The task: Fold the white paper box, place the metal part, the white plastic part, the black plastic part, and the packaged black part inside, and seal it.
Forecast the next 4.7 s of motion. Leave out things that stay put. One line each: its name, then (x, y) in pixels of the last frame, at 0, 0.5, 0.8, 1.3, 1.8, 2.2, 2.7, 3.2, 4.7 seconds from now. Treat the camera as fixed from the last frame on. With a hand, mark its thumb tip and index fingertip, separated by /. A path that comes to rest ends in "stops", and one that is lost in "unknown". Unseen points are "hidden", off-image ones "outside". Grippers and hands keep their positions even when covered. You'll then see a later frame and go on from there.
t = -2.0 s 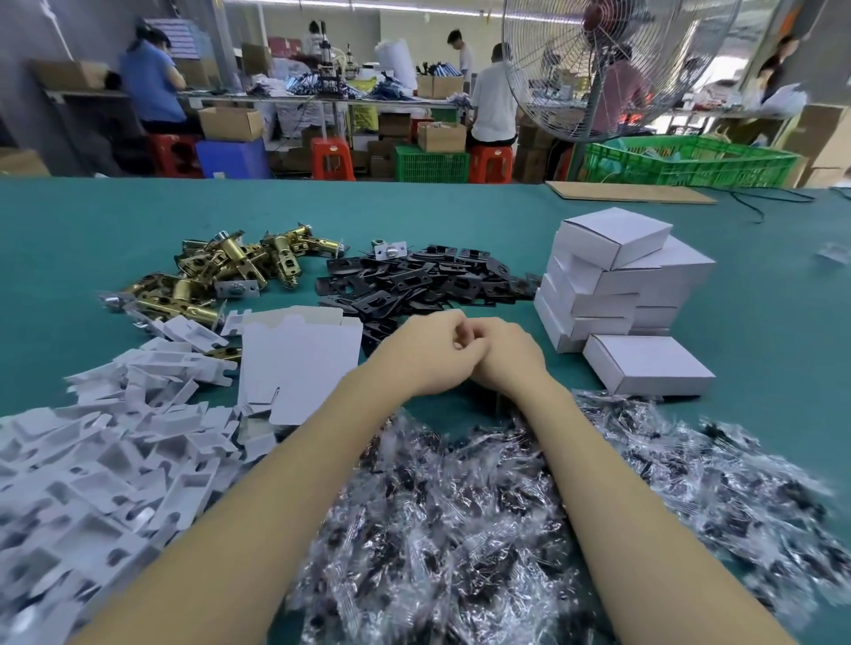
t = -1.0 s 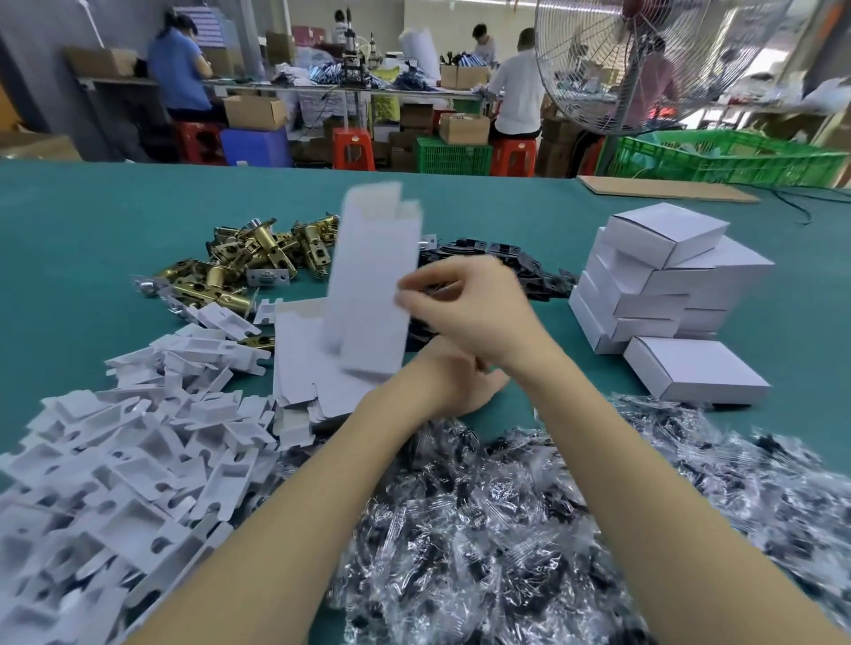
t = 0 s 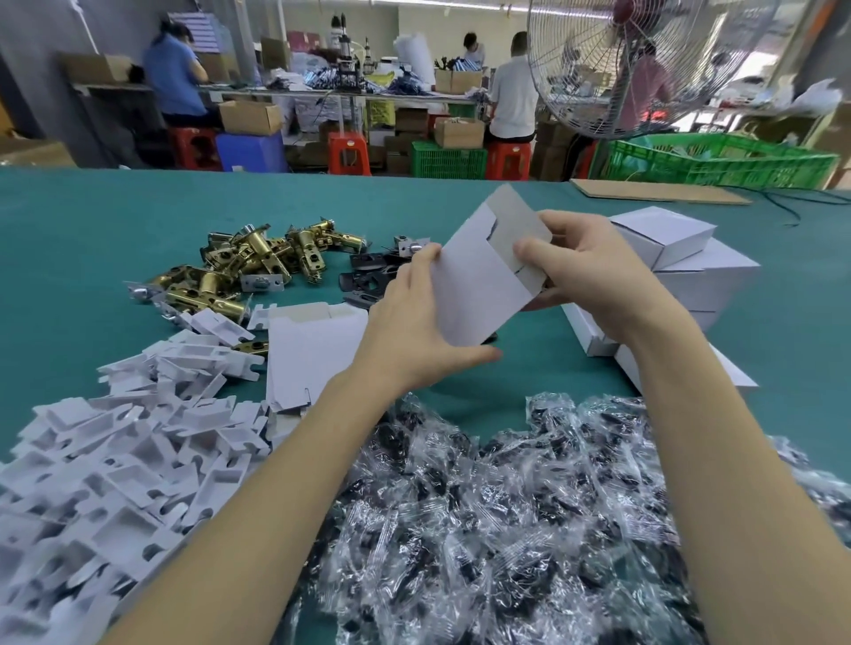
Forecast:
white paper box: (485, 270) (493, 265) (475, 267) (464, 291) (459, 295) (468, 302) (481, 316) (503, 319) (505, 340)
left hand: (500, 349)/(440, 249) (493, 323)/(462, 250) (500, 299)/(455, 274) (458, 303)/(446, 281) (435, 249)/(423, 217) (438, 244)/(440, 247) (445, 231)/(436, 242) (446, 253)/(459, 241) (445, 257)/(456, 256)
right hand: (520, 249)/(496, 249) (527, 250)/(529, 246) (467, 284)/(480, 251) (474, 290)/(482, 252) (471, 264)/(477, 225) (475, 277)/(491, 251) (477, 268)/(487, 243) (479, 255)/(483, 227) (480, 244)/(467, 243)

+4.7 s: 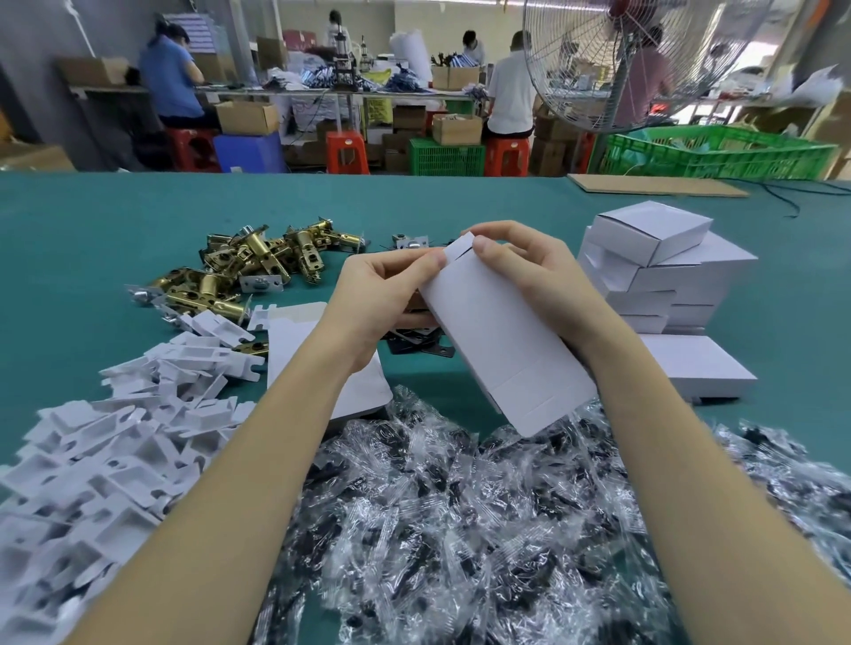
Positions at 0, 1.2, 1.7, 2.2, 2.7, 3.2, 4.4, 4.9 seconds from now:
white paper box: (503, 338) (497, 339) (490, 331) (458, 301) (451, 300) (456, 306) stops
brass metal latch: hidden hidden hidden hidden hidden hidden (357, 212) (459, 199)
left hand: (442, 257)/(453, 255) (448, 242)/(445, 253) (463, 247)/(466, 239) (410, 268)/(418, 284) (431, 250)/(439, 269) (385, 269)/(357, 259) (343, 158)/(321, 141) (451, 142)/(462, 130)
right hand: (477, 242)/(463, 242) (476, 234)/(457, 246) (491, 216)/(472, 235) (466, 294)/(442, 260) (461, 329)/(460, 316) (449, 325)/(457, 302) stops

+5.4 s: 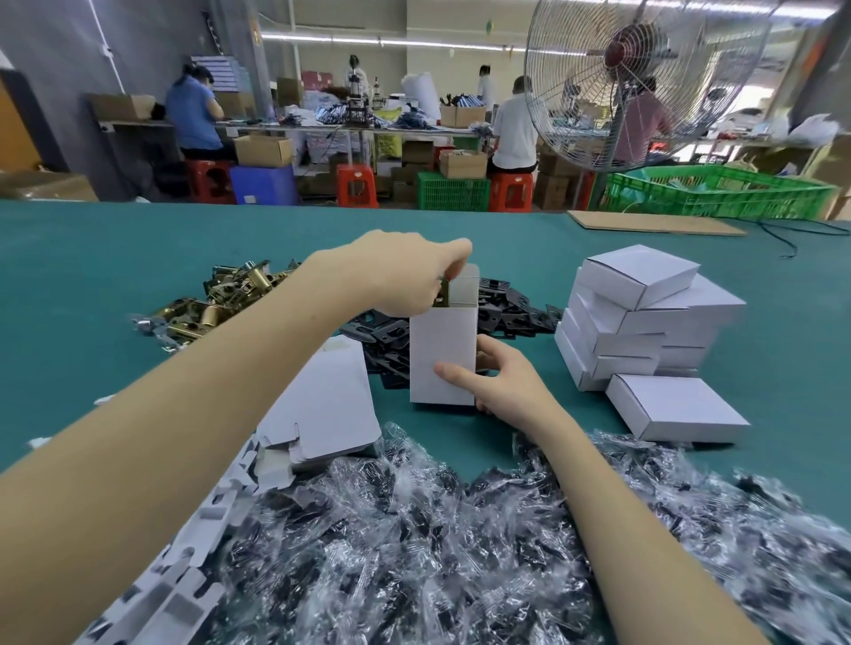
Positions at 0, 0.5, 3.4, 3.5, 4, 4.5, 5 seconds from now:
white paper box: (444, 346) (444, 347) (450, 351) (441, 334) (443, 319) (449, 322) (415, 322)
white plastic part: hidden hidden (401, 253) (449, 263) (468, 298) hidden hidden
left hand: (431, 272)/(444, 272) (451, 306)/(442, 302) (455, 362)/(448, 359) (457, 353)/(439, 347) (447, 355)/(441, 339) (460, 360)/(456, 344) (428, 338)/(411, 329)
right hand: (439, 362)/(447, 345) (437, 364)/(445, 347) (403, 267)/(409, 309) (455, 270)/(451, 302) (496, 289)/(477, 282) (461, 288)/(464, 276) (469, 385)/(455, 364)

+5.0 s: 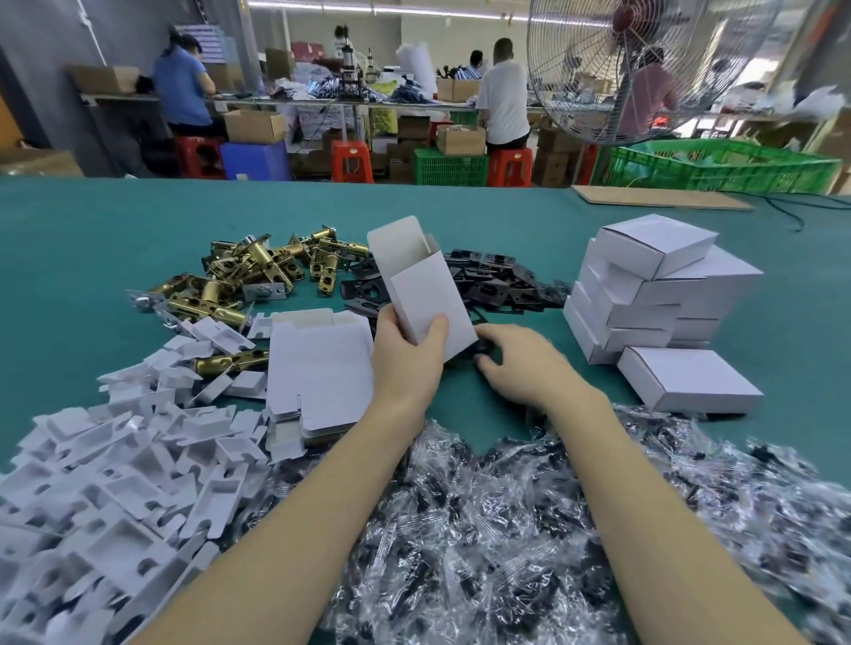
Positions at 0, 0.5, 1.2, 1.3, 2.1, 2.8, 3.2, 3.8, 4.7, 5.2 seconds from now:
white paper box: (425, 295) (432, 297) (475, 315) (490, 322) (517, 336) (519, 341) (490, 319) (474, 307) (481, 310) (471, 307)
black plastic plate: hidden (505, 365) (546, 290) (559, 267) (522, 272) hidden hidden hidden hidden hidden
black part in clear bag: hidden hidden hidden hidden hidden hidden (534, 395) (517, 363) (543, 287) hidden
left hand: (439, 311)/(422, 302) (444, 314)/(428, 305) (477, 318)/(469, 311) (494, 329)/(483, 318) (517, 362)/(507, 329) (518, 365)/(510, 341) (501, 352)/(480, 321) (488, 350)/(478, 322) (481, 335)/(479, 302) (477, 340)/(475, 319)
right hand: (480, 360)/(464, 338) (492, 349)/(504, 334) (572, 274)/(555, 276) (572, 248)/(562, 253) (556, 267)/(526, 259) (543, 313)/(512, 310) (543, 246)/(521, 246) (510, 383)/(500, 360) (572, 269)/(558, 254) (512, 297)/(490, 311)

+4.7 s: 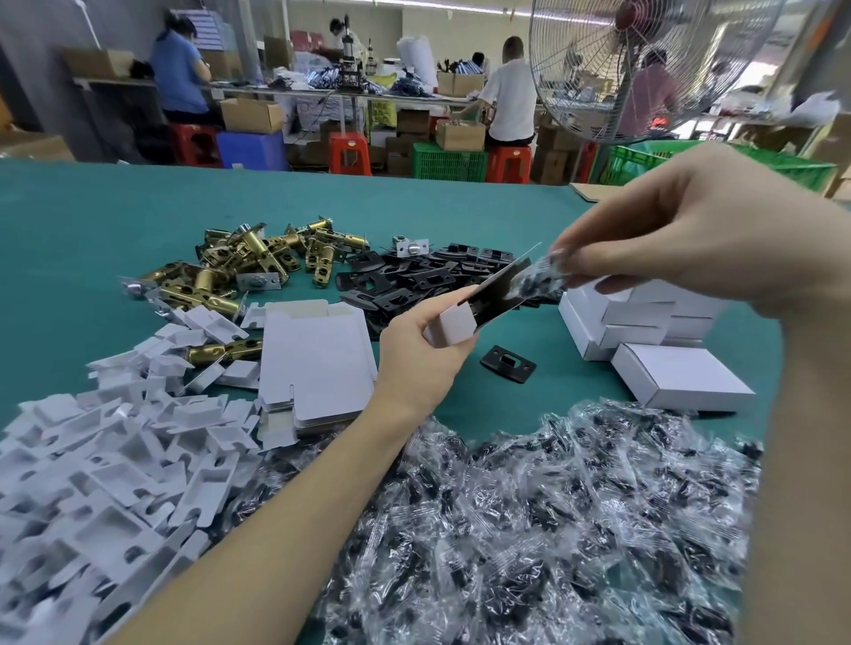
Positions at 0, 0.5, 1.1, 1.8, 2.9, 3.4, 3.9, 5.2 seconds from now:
white paper box: (476, 303) (466, 300) (472, 305) (449, 317) (460, 323) (455, 314) (459, 322) (470, 335)
left hand: (476, 329)/(474, 295) (471, 334)/(470, 313) (472, 325)/(463, 306) (398, 266)/(462, 282) (415, 264)/(467, 283) (403, 263)/(467, 291) (428, 266)/(463, 283) (445, 270)/(450, 280)
right hand: (568, 262)/(555, 247) (507, 291)/(485, 304) (524, 241)/(505, 246) (482, 261)/(461, 307) (475, 383)/(458, 365) (469, 372)/(463, 341) (457, 377)/(454, 341) (490, 293)/(476, 273)

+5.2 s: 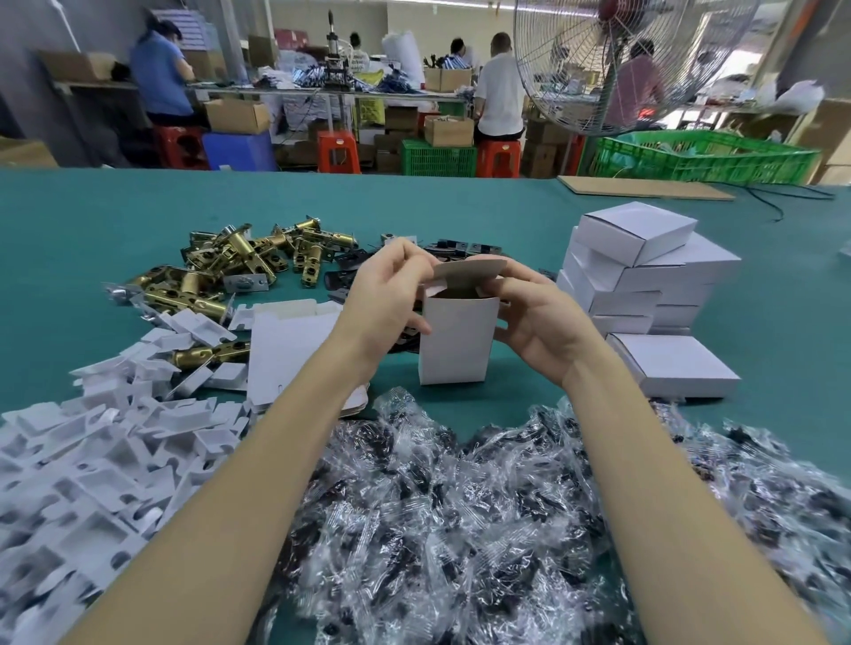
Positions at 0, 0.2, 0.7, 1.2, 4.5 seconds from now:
white paper box: (457, 330) (457, 331) (455, 331) (454, 335) (689, 345)
left hand: (430, 265)/(435, 275) (446, 258)/(437, 274) (435, 275)/(450, 269) (444, 301)/(454, 283) (481, 388)/(467, 384)
right hand: (477, 287)/(461, 267) (477, 286)/(454, 268) (477, 278)/(460, 261) (480, 282)/(459, 278) (472, 336)/(466, 346)

